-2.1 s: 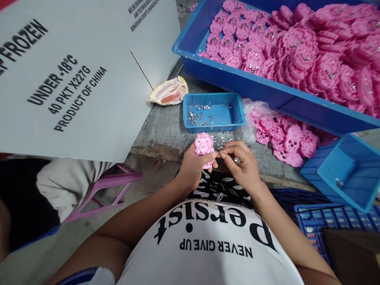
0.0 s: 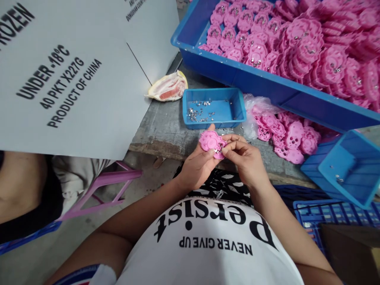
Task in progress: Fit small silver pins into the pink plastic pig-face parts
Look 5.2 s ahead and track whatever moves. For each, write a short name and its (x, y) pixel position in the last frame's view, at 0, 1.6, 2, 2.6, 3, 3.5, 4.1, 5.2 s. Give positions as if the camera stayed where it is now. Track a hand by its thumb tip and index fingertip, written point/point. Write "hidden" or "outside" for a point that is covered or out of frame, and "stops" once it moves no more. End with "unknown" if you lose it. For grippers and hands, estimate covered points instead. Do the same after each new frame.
pink plastic pig-face part: (213, 144) hidden (223, 26) hidden hidden hidden hidden hidden
pink plastic pig-face part: hidden hidden hidden hidden hidden (222, 151) (196, 145) (189, 105)
right hand: (222, 149)/(223, 153) (273, 151)/(274, 145) (274, 150)/(270, 146) (276, 142)/(274, 137) (280, 125)/(276, 128) (229, 163)/(224, 156) (230, 143)/(222, 137) (223, 141)/(219, 132)

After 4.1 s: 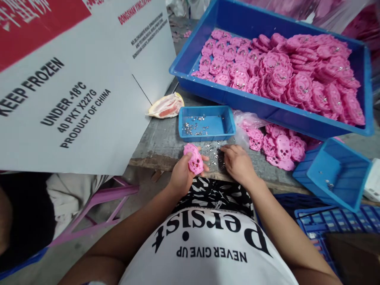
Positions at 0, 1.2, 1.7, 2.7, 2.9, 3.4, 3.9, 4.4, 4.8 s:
pink plastic pig-face part: (194, 158) (186, 123) (186, 123) (185, 146) (184, 154) (184, 174) (179, 175) (192, 175) (192, 177)
left hand: (195, 152)/(201, 150) (192, 125)/(193, 124) (192, 127)/(193, 125) (194, 146)/(196, 141) (193, 155)/(195, 150) (192, 176)/(193, 169) (187, 177)/(189, 171) (204, 184)/(202, 176) (207, 187)/(204, 179)
right hand: (225, 154)/(217, 149) (218, 153)/(214, 145) (206, 162)/(203, 149) (213, 169)/(213, 150) (220, 164)/(214, 152) (203, 156)/(205, 157) (201, 163)/(206, 165) (207, 179)/(209, 174) (211, 184)/(205, 177)

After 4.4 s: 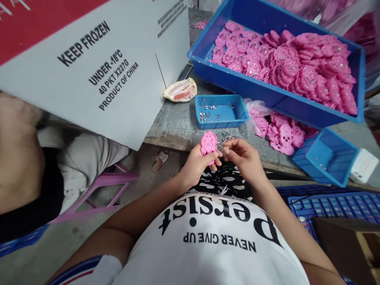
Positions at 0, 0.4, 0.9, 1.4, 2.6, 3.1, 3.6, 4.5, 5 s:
pink plastic pig-face part: (209, 146) (210, 147) (218, 147) (231, 139) (233, 138) (231, 135) (218, 139) stops
left hand: (221, 153)/(217, 149) (225, 154)/(219, 151) (230, 156)/(221, 150) (238, 147)/(233, 129) (244, 147)/(236, 131) (236, 137)/(231, 124) (226, 143)/(220, 132) (223, 142)/(219, 135) (222, 144)/(218, 136)
right hand: (223, 149)/(224, 147) (227, 154)/(220, 149) (226, 154)/(230, 159) (241, 141)/(242, 146) (240, 138)/(240, 144) (247, 138)/(249, 139) (256, 144)/(255, 144) (242, 140)/(239, 142) (255, 140)/(254, 140)

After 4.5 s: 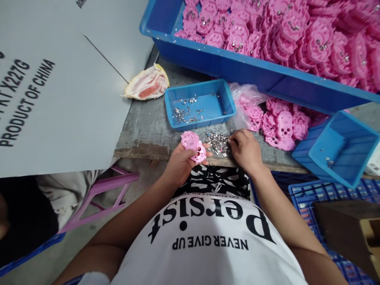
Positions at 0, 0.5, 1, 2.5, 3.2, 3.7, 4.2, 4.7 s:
pink plastic pig-face part: (194, 146) (193, 147) (195, 147) (180, 147) (170, 141) (183, 141) (192, 133) (189, 127)
left hand: (201, 151)/(200, 140) (201, 154)/(199, 141) (202, 151)/(201, 141) (187, 144)/(188, 143) (182, 139)/(179, 133) (199, 146)/(189, 133) (209, 136)/(195, 124) (206, 128)/(192, 119)
right hand: (230, 140)/(228, 141) (246, 139)/(244, 139) (239, 149)/(237, 148) (200, 111)/(200, 112) (196, 127)/(191, 128) (202, 146)/(198, 149) (210, 140)/(206, 143) (201, 129)/(210, 137)

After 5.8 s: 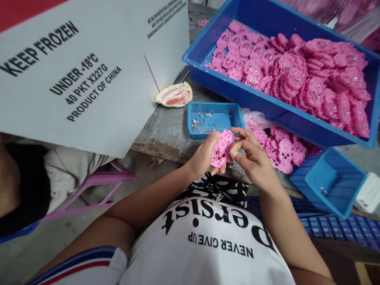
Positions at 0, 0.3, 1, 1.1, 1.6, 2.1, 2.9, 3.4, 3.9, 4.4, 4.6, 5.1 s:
pink plastic pig-face part: (222, 149) (221, 148) (221, 148) (221, 148) (211, 146) (206, 149) (206, 149) (204, 145) (204, 147) (205, 147) (205, 146) (191, 137)
left hand: (222, 130)/(232, 144) (220, 128)/(230, 145) (226, 145)/(229, 138) (225, 154)/(229, 139) (212, 156)/(214, 144) (206, 158)/(211, 148) (205, 159)/(210, 148) (207, 154)/(209, 144) (208, 157)/(209, 144) (208, 157)/(209, 144) (208, 157)/(210, 144) (205, 147)/(195, 132)
right hand: (230, 150)/(231, 158) (224, 148)/(226, 155) (224, 148)/(226, 152) (226, 147)/(225, 150) (232, 130)/(229, 130) (214, 120)/(210, 119) (208, 124)/(208, 125) (222, 121)/(218, 123) (204, 123)/(203, 125) (206, 124)/(204, 125) (206, 123)/(205, 125) (205, 144)/(211, 146)

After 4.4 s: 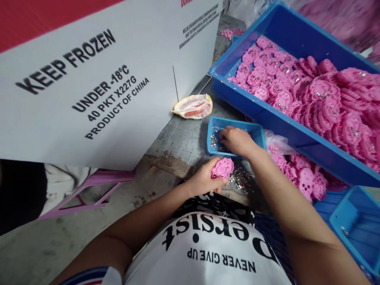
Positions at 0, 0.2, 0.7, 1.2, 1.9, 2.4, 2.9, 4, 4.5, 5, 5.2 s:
pink plastic pig-face part: (223, 169) (223, 168) (214, 160) (233, 170) (250, 178) (250, 181) (243, 174) (228, 177) (227, 175) (226, 172) (228, 168)
small silver pin: hidden hidden (231, 168) (250, 184) (261, 183) (251, 185) hidden hidden hidden hidden hidden
small silver pin: hidden hidden hidden hidden hidden hidden hidden hidden (236, 140) (249, 156) (256, 168)
left hand: (228, 183)/(228, 166) (228, 182)/(228, 165) (228, 174)/(218, 156) (241, 179)/(235, 157) (259, 170)/(255, 168) (247, 161)/(261, 166) (262, 186)/(247, 167) (231, 187)/(233, 179) (229, 184)/(230, 178) (232, 182)/(230, 173) (239, 179)/(232, 167)
right hand: (223, 140)/(221, 140) (224, 140)/(222, 141) (232, 174)/(236, 174) (253, 188)/(251, 188) (264, 180)/(263, 188) (256, 183)/(256, 192) (257, 179)/(256, 177) (242, 137)/(239, 136) (234, 137)/(238, 137) (252, 157)/(251, 154) (258, 169)/(258, 163)

